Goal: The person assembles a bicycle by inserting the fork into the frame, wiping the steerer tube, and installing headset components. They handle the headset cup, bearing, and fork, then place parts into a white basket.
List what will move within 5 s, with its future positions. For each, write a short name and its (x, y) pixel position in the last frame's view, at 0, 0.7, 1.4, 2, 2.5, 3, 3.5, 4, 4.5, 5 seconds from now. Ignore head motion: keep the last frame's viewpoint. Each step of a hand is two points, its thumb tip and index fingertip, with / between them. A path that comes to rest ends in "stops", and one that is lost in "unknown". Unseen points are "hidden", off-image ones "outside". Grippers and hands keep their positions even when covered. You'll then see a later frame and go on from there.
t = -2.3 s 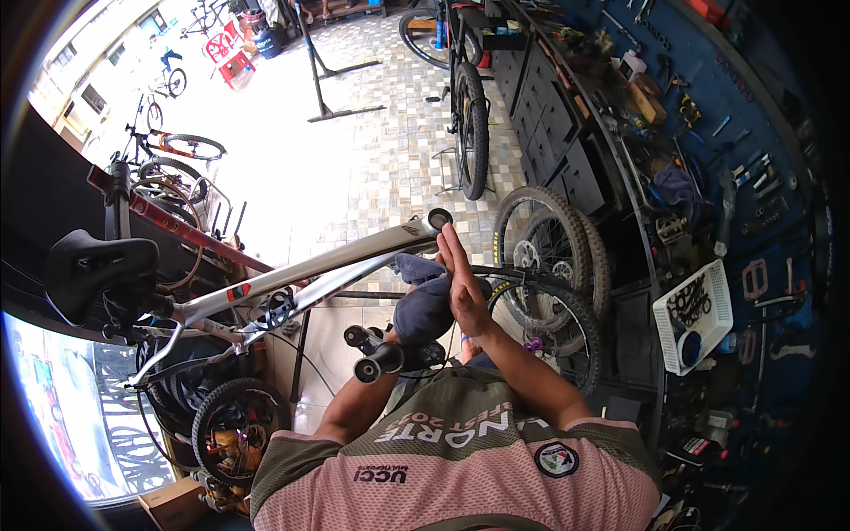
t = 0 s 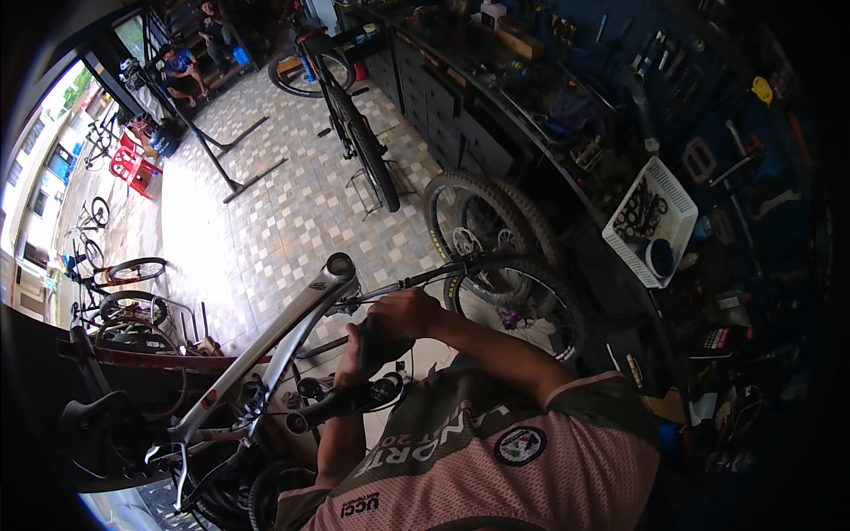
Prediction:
dark blue rag: (379, 342) (512, 190) (341, 263) (544, 108) (574, 113) stops
olive green cloth: hidden hidden hidden hidden (636, 151) (647, 138) (524, 149) (347, 281) (383, 212) (342, 252)
black suspension fork: (348, 400) (328, 404) (323, 382) (317, 378) (322, 379) (312, 372) (321, 382) (324, 374) stops
left hand: (354, 327)/(388, 317) (292, 306)/(285, 304) (294, 293)/(292, 309) (279, 304)/(279, 322) (273, 309)/(272, 325) (270, 311)/(269, 327) (289, 303)/(289, 318) (293, 294)/(293, 308) stops
right hand: (375, 328)/(370, 309) (502, 171)/(508, 188) (346, 267)/(340, 256) (544, 86)/(553, 75) (632, 158)/(638, 150) (649, 129)/(658, 130) (547, 120)/(542, 114) (332, 276)/(331, 265) (385, 175)/(389, 182) (365, 253)/(349, 256)

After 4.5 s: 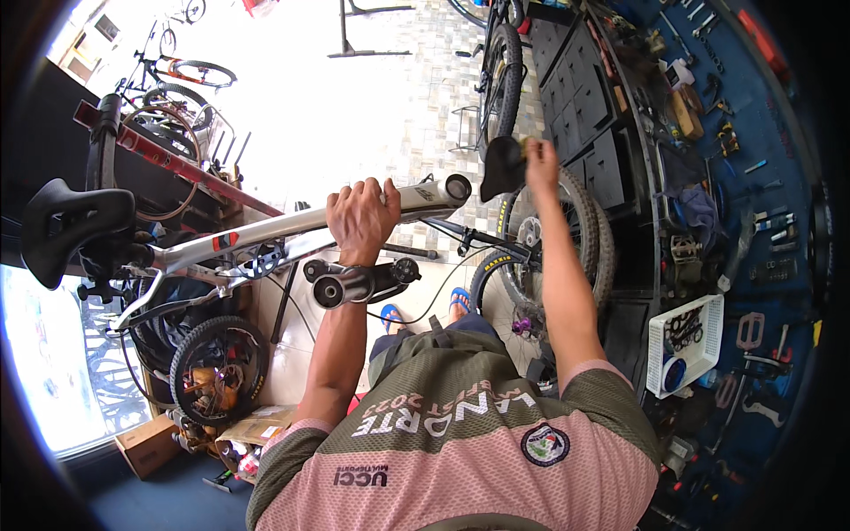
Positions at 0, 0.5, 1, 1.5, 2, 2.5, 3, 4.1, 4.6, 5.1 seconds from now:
olive green cloth: (503, 166) (455, 178) (460, 232) (540, 190) (462, 223) (480, 162) (433, 271) (399, 252) stops
left hand: (387, 182)/(376, 198) (384, 186)/(373, 200) (387, 185)/(376, 202) (388, 186)/(375, 201) (389, 184)/(377, 199) (388, 185)/(374, 201) (372, 197)/(362, 210) stops
right hand: (529, 136)/(525, 143) (478, 194)/(460, 186) (466, 193)/(472, 193) (551, 177)/(542, 164) (452, 188)/(454, 182) (485, 170)/(473, 169) (447, 267)/(441, 262) (397, 245)/(399, 231) (424, 239)/(410, 217) (397, 244)/(399, 231)

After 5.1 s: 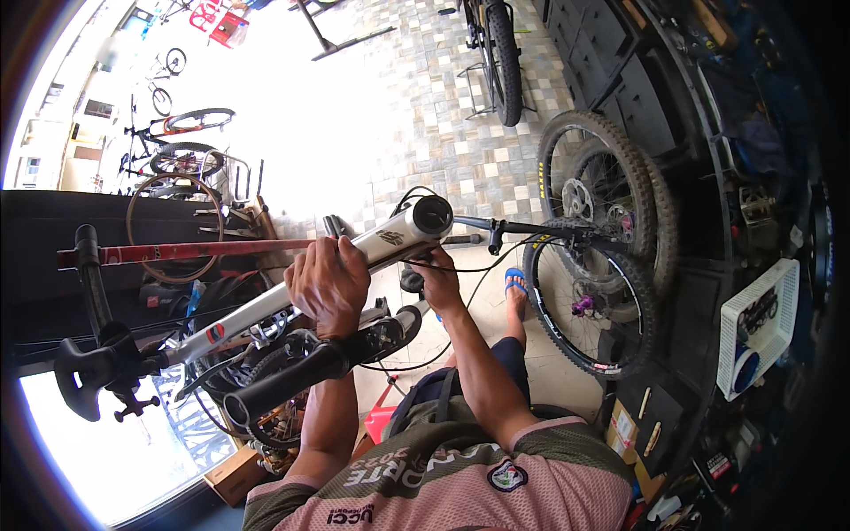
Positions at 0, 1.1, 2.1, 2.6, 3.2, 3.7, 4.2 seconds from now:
olive green cloth: (414, 273) (792, 246) hidden hidden hidden hidden hidden
black suspension fork: (343, 353) (361, 310) (357, 332) (359, 338) (361, 330) stops
left hand: (343, 240)/(338, 252) (321, 225)/(316, 244) (348, 233)/(342, 249) (355, 228)/(347, 245) stops
right hand: (411, 266)/(409, 250) (785, 243)/(797, 245) (750, 341)/(757, 358) (539, 229)/(499, 202) (481, 186)/(454, 189) (474, 208)/(456, 183) (451, 242)/(453, 194)

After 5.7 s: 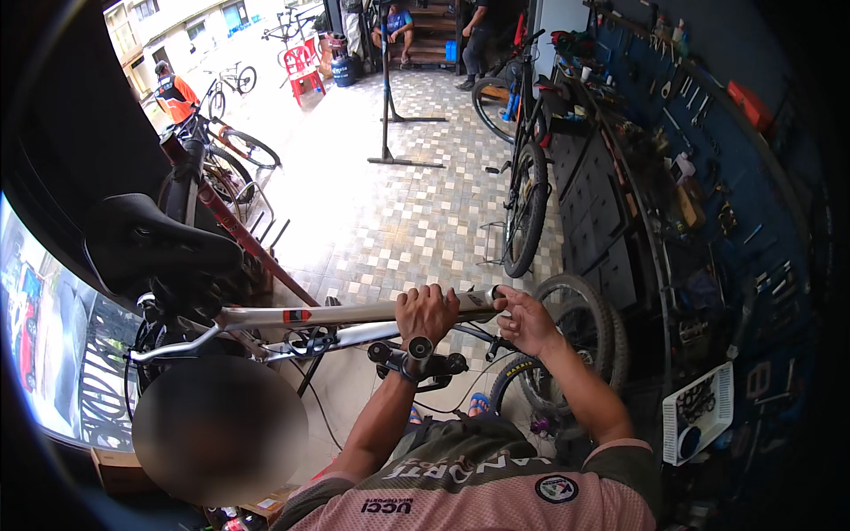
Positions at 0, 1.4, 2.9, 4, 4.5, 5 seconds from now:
left hand: (449, 291)/(436, 301) (431, 289)/(422, 297) (427, 289)/(418, 299) (431, 295)/(421, 305) (430, 294)/(422, 300) (431, 300)/(422, 307)
right hand: (510, 294)/(495, 289) (680, 422)/(695, 422) (667, 449)/(694, 439) (447, 353)/(457, 332) (438, 340)/(447, 326) (443, 346)/(449, 330)

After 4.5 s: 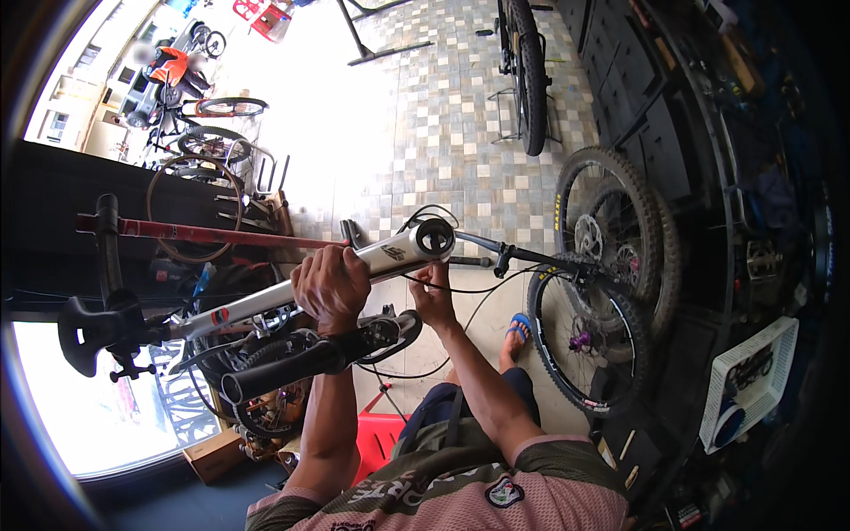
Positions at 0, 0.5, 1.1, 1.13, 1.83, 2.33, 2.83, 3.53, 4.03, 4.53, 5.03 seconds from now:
black suspension fork: (339, 352) (339, 350) (339, 348) (339, 348) (338, 340) (341, 336) (348, 336) (350, 336) (352, 331) (343, 324) (337, 318)
left hand: (351, 249)/(346, 256) (355, 254)/(348, 266) (355, 252)/(348, 265) (356, 252)/(349, 265) (352, 247)/(346, 260) (354, 244)/(348, 260) (357, 243)/(349, 257) (360, 242)/(352, 256) (364, 237)/(355, 251) (351, 231)/(340, 247) (331, 234)/(322, 244)
right hand: (412, 279)/(420, 260) (421, 285)/(423, 264) (435, 273)/(435, 247) (433, 274)/(434, 248) (440, 269)/(437, 240) (433, 279)/(436, 250) (419, 275)/(424, 244) (428, 269)/(431, 238) (444, 296)/(449, 259) (682, 382)/(690, 358) (759, 378)/(763, 372)

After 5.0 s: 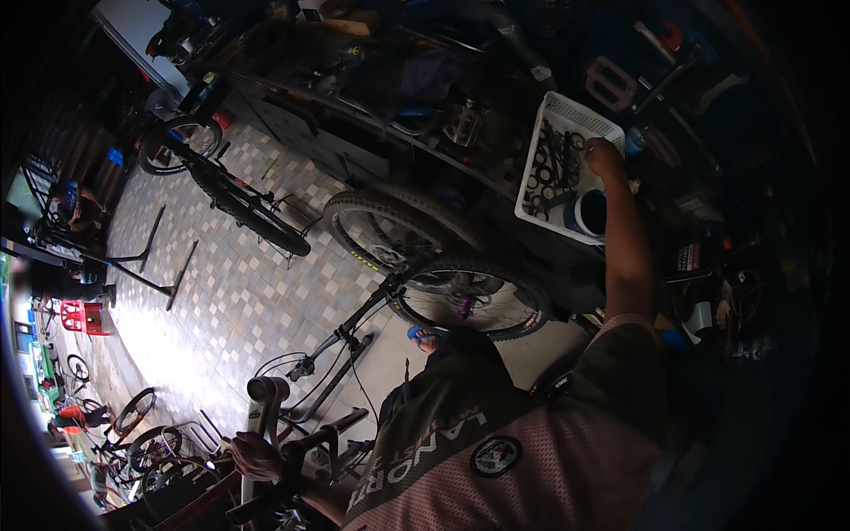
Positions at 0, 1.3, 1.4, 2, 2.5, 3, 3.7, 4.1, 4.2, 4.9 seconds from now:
headset bearing ring: hidden hidden hidden hidden (546, 176) (538, 159) (266, 375) stops
left hand: (238, 434)/(244, 443) (233, 435)/(238, 445) (234, 434)/(238, 443) (235, 435)/(237, 442) (234, 437)/(237, 445) (245, 432)/(251, 441) (247, 422)/(256, 431) stops
right hand: (588, 151)/(587, 144) (547, 182)/(556, 175) (541, 190)/(553, 182) (552, 172)/(552, 168) (548, 187)/(550, 182) (534, 160)/(538, 148) (257, 370)/(254, 364) (260, 371)/(257, 365) stops

